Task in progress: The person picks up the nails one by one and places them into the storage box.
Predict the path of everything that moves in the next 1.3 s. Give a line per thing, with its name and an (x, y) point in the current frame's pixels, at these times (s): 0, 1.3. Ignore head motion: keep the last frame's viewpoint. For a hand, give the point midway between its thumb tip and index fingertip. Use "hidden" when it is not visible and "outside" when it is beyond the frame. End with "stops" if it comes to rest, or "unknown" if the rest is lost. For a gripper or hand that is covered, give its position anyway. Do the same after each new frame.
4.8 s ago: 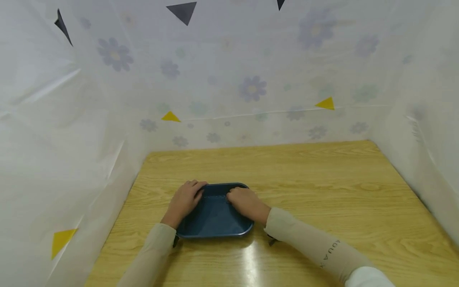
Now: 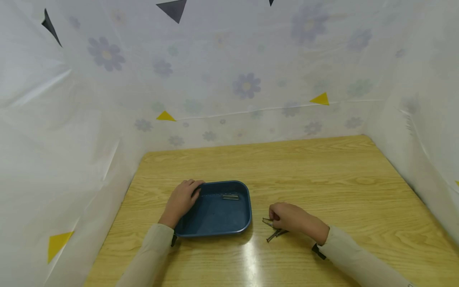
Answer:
thin metal nail: (268, 219) (244, 202)
right hand: (275, 222) (246, 204)

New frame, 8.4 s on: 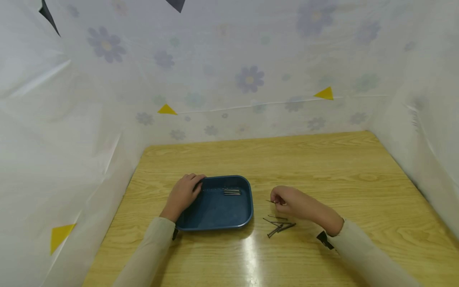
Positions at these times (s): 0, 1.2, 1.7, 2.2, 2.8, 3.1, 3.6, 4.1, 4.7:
thin metal nail: (272, 202) (230, 192) hidden hidden hidden hidden hidden hidden hidden
right hand: (276, 204) (234, 194) (235, 195) (234, 194) (232, 192) (232, 192) (232, 193) (230, 196) (260, 199)

